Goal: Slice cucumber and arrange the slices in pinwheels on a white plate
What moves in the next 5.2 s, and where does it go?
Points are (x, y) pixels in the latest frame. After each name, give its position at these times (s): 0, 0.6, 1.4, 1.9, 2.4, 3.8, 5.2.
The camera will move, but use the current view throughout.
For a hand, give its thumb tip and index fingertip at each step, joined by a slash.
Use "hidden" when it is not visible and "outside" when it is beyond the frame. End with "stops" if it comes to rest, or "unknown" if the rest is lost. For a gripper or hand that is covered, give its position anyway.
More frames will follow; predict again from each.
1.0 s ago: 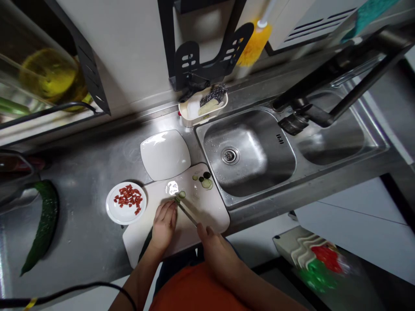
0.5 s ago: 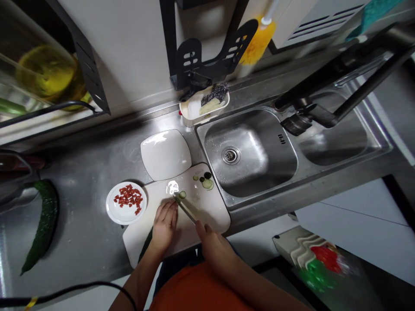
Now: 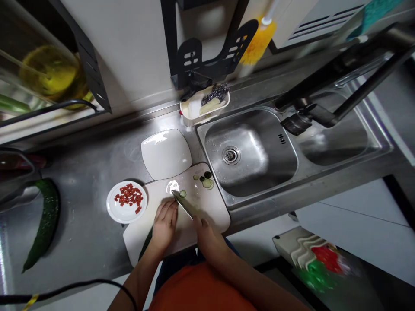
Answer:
kitchen knife: (191, 211) (194, 221) (193, 221) (192, 218) (191, 212) (203, 208) (199, 217)
long cucumber with a cut end: (148, 238) (148, 240) (149, 239) (149, 238) (149, 238) hidden (148, 257)
left hand: (175, 211)/(179, 203) (175, 211)/(179, 202) (175, 211)/(179, 202) (175, 211)/(179, 204) (175, 211)/(179, 204) (187, 210)/(191, 204) (173, 202)/(176, 192)
right hand: (204, 229)/(194, 226) (213, 244)/(200, 232) (213, 243)/(199, 233) (210, 239)/(198, 231) (207, 233)/(195, 228) (214, 225)/(203, 208) (219, 240)/(203, 219)

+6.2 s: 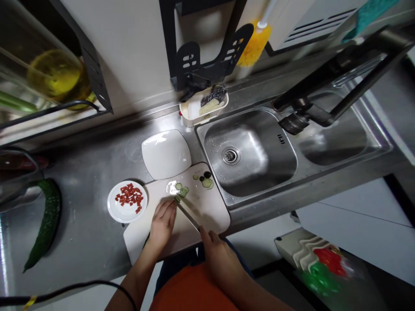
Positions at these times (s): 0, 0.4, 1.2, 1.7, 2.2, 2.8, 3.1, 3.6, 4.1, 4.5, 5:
kitchen knife: (193, 221) (193, 220) (193, 220) (192, 217) (190, 213) (190, 209) (191, 216) (193, 221) (192, 220) (190, 217) (188, 212)
right hand: (216, 246)/(199, 228) (215, 247)/(200, 228) (214, 243)/(198, 228) (210, 240)/(196, 227) (206, 235)/(194, 226) (207, 230)/(196, 223) (210, 240)/(197, 227) (212, 244)/(198, 231) (211, 241)/(198, 230) (208, 237)/(196, 231) (203, 231)/(193, 227)

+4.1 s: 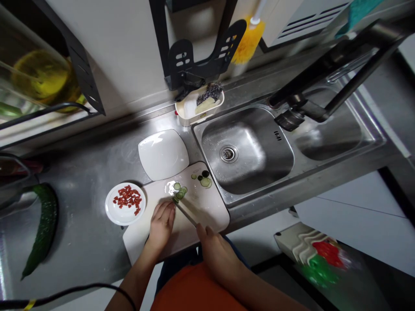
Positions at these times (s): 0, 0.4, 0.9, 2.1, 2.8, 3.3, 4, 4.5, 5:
kitchen knife: (191, 219) (189, 216) (187, 211) (192, 222) (191, 219) (188, 214) (189, 210) (192, 221) (192, 222)
right hand: (210, 240)/(197, 230) (207, 236)/(195, 231) (202, 230)/(192, 226) (211, 244)/(198, 234) (208, 239)/(196, 233) (204, 234)/(194, 230) (205, 230)/(195, 226) (211, 243)/(199, 235) (212, 245)/(199, 236)

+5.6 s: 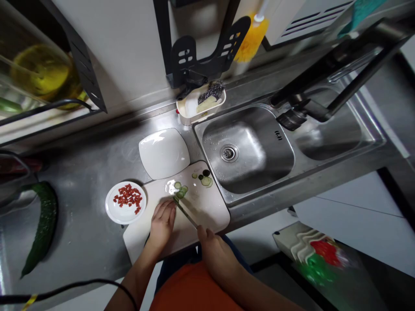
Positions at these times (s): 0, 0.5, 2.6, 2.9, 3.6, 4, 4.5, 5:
kitchen knife: (192, 220) (190, 217) (191, 207) (196, 208) (206, 211) (206, 217) (209, 219) (202, 216)
long cucumber with a cut end: (148, 238) (148, 238) (107, 250) (101, 259) (105, 256) stops
left hand: (173, 210)/(177, 203) (173, 210)/(177, 204) (119, 249)/(121, 236) (131, 249)/(130, 237) (187, 208)/(187, 197) (184, 197)/(184, 190) (185, 192)/(186, 191) (167, 204)/(171, 204)
right hand: (210, 241)/(198, 235) (208, 237)/(196, 232) (206, 219)/(197, 205) unknown

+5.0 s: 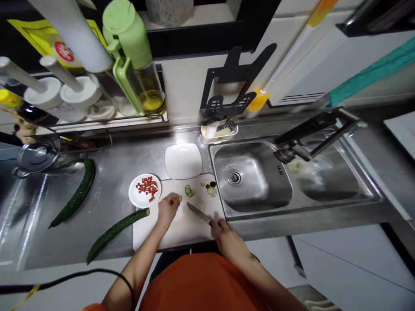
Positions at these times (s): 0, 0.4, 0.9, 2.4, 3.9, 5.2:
kitchen knife: (204, 217) (195, 215) (192, 215) (199, 221) (200, 221) (198, 219)
thin round cucumber slice: (180, 199) (176, 202) (175, 203) (165, 201) stops
left hand: (178, 199)/(180, 200) (173, 204)/(174, 207) (171, 204)/(174, 207) (162, 204)/(163, 202) (186, 194)/(187, 194) (177, 206)/(179, 208)
right hand: (223, 235)/(211, 221) (212, 233)/(203, 227) (206, 232)/(198, 226) (219, 241)/(207, 234) (219, 239)/(208, 233) (213, 237)/(205, 232)

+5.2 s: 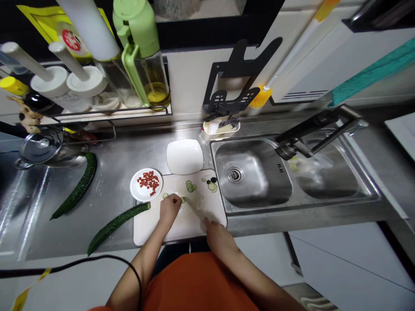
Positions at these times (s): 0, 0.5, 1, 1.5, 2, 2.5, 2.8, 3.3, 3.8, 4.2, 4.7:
thin round cucumber slice: (183, 200) (183, 200) (183, 200) (182, 200) (166, 196) (166, 196) (166, 195) (165, 195) (165, 195) (165, 195) hidden
left hand: (179, 200)/(180, 203) (179, 199)/(180, 202) (179, 199)/(180, 202) (177, 201)/(179, 204) (163, 197)/(164, 198) (166, 197)/(166, 193) (183, 190)/(186, 183) (186, 189)/(191, 182) (186, 188)/(192, 183) (185, 190)/(189, 190) (185, 196)/(185, 197)
right hand: (214, 230)/(206, 226) (214, 231)/(204, 227) (212, 230)/(203, 225) (220, 237)/(209, 229) stops

